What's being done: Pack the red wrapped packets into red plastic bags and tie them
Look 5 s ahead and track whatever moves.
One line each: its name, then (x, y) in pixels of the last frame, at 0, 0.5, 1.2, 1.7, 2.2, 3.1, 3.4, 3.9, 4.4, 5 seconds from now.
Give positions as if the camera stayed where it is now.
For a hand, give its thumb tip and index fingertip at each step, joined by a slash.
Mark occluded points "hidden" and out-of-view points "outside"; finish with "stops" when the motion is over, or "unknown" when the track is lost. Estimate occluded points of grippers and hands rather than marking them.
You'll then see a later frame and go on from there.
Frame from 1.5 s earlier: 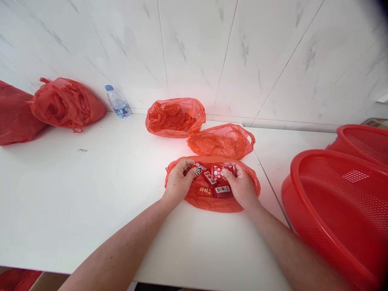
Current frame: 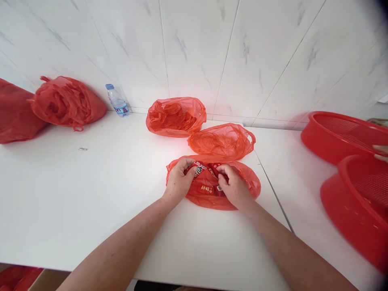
red packet with black and white lettering: (198, 169) (198, 169) (198, 169) (198, 168) (198, 169) (197, 169) (199, 169) (198, 170) (200, 170) (215, 190)
red packet with gold lettering: (206, 189) (206, 189) (214, 181) (219, 176) (204, 180) (204, 180) (204, 180) (204, 180) (204, 180) hidden
dark red packet with white label: (219, 189) (219, 189) (219, 189) (219, 189) (219, 187) (222, 192) (233, 185) (226, 185) (228, 192) hidden
left hand: (196, 167)/(197, 166) (196, 167)/(197, 166) (196, 168)/(197, 166) (195, 167)/(197, 166) (195, 167)/(197, 165) (194, 169)/(199, 167) (194, 170)/(199, 167) (195, 170)/(199, 167) (197, 170)/(201, 166) (212, 187)/(217, 188)
right hand: (221, 177)/(216, 172) (220, 174)/(215, 173) (209, 188)/(208, 190) (221, 174)/(220, 177) (217, 182)/(219, 185) (225, 197)/(222, 188) (228, 186)/(232, 179) (227, 189)/(223, 180) (232, 184)/(226, 177) (222, 192)/(225, 196)

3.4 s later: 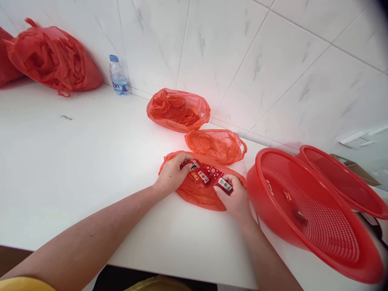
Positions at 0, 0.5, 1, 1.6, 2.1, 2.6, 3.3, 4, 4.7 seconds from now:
red plastic bag: (202, 188) (202, 188) (202, 188) (202, 188) (202, 188) (202, 188) (202, 188) (208, 185) (204, 175)
red packet with black and white lettering: (193, 166) (193, 166) (194, 167) (205, 188) (203, 192) (214, 184) (215, 188) hidden hidden
dark red packet with white label: (225, 185) (218, 184) (218, 190) hidden hidden hidden hidden (226, 190) (226, 190)
left hand: (189, 165)/(194, 164) (190, 165)/(194, 163) (191, 166)/(196, 163) (204, 184)/(208, 186) (206, 184)/(204, 190) (210, 190)/(209, 181) (205, 190)/(206, 193) (193, 169)/(200, 166) (164, 170)/(170, 160)
right hand: (217, 187)/(222, 181) (215, 189)/(213, 181) (221, 185)/(217, 177) (211, 190)/(213, 195) (208, 196)/(215, 201) (218, 188)/(213, 189) (211, 192)/(207, 187) (231, 182)/(227, 175) (238, 194)/(233, 186)

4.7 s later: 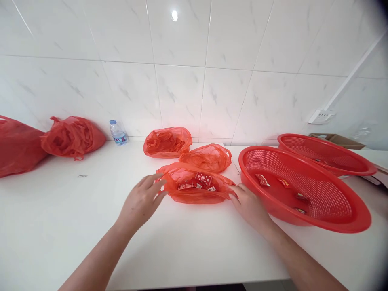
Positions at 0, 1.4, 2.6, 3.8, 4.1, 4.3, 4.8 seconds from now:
red plastic bag: (196, 185) (193, 175) (206, 180) (211, 184) (213, 183) (215, 183) (228, 182)
left hand: (165, 190)/(168, 182) (152, 139)/(145, 127) (182, 168)/(176, 175) (188, 173)/(188, 174) (191, 176)/(192, 176) (187, 175)/(190, 175) (183, 211)/(181, 213)
right hand: (233, 193)/(228, 189) (251, 152)/(255, 136) (192, 164)/(185, 159) (195, 176)/(194, 167) (200, 174)/(195, 167) (204, 168)/(200, 166) (208, 166)/(208, 167)

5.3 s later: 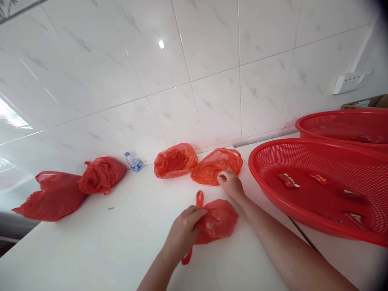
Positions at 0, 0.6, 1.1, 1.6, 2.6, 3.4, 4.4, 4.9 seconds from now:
red plastic bag: (213, 221) (116, 221) stops
red plastic bag: (216, 167) (214, 170) (216, 190) (214, 194) (216, 193) (216, 192) (222, 194) (219, 195)
red perforated plastic basket: (321, 188) (321, 188) (321, 188) (348, 203) (367, 224) stops
handful of red wrapped packets: (321, 189) (321, 189) (321, 189) (321, 189) (358, 218) (363, 190) hidden hidden
left hand: (191, 228)/(207, 211) (173, 204)/(170, 193) (191, 189)/(188, 187) (188, 189)/(187, 188) (190, 190)/(189, 183) (191, 192)/(189, 182) stops
right hand: (219, 177)/(217, 177) (212, 189)/(212, 184) (255, 216)/(245, 200) (357, 278)/(331, 247) (384, 249)/outside (358, 196)/(362, 195) unknown

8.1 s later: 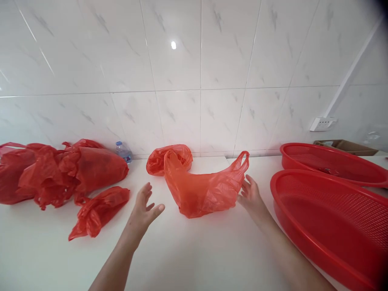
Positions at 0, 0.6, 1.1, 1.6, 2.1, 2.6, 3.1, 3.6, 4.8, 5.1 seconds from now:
red plastic bag: (206, 190) (199, 185) (203, 195) (197, 197) (201, 201) (200, 199) (199, 197) (193, 199) (199, 204) (197, 203)
left hand: (165, 200)/(151, 181) (175, 179)/(177, 177) (188, 188)/(191, 184) (180, 185)/(184, 184) unknown
right hand: (236, 192)/(244, 174) (222, 172)/(218, 171) (219, 179)/(216, 184) (222, 173)/(216, 188) (206, 189)/(196, 184) (213, 182)/(209, 188) (220, 178)/(216, 177) (206, 190)/(199, 186) (205, 216)/(202, 201) (207, 208)/(211, 190)

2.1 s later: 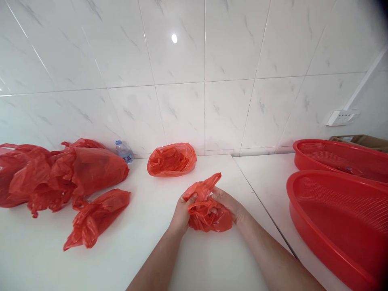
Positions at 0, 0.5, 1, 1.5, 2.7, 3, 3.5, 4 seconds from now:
red plastic bag: (207, 209) (205, 205) (204, 202) (197, 205) (204, 210) (203, 209) (201, 207) (209, 206)
handful of red wrapped packets: hidden hidden hidden hidden (206, 214) (202, 210) (199, 209) (203, 207)
right hand: (213, 195)/(201, 188) (221, 186)/(216, 192) (228, 181)/(223, 180) (212, 195)/(204, 191) (211, 223)/(208, 207) (214, 213)/(217, 193) (210, 204)/(203, 207) (207, 205)/(204, 204)

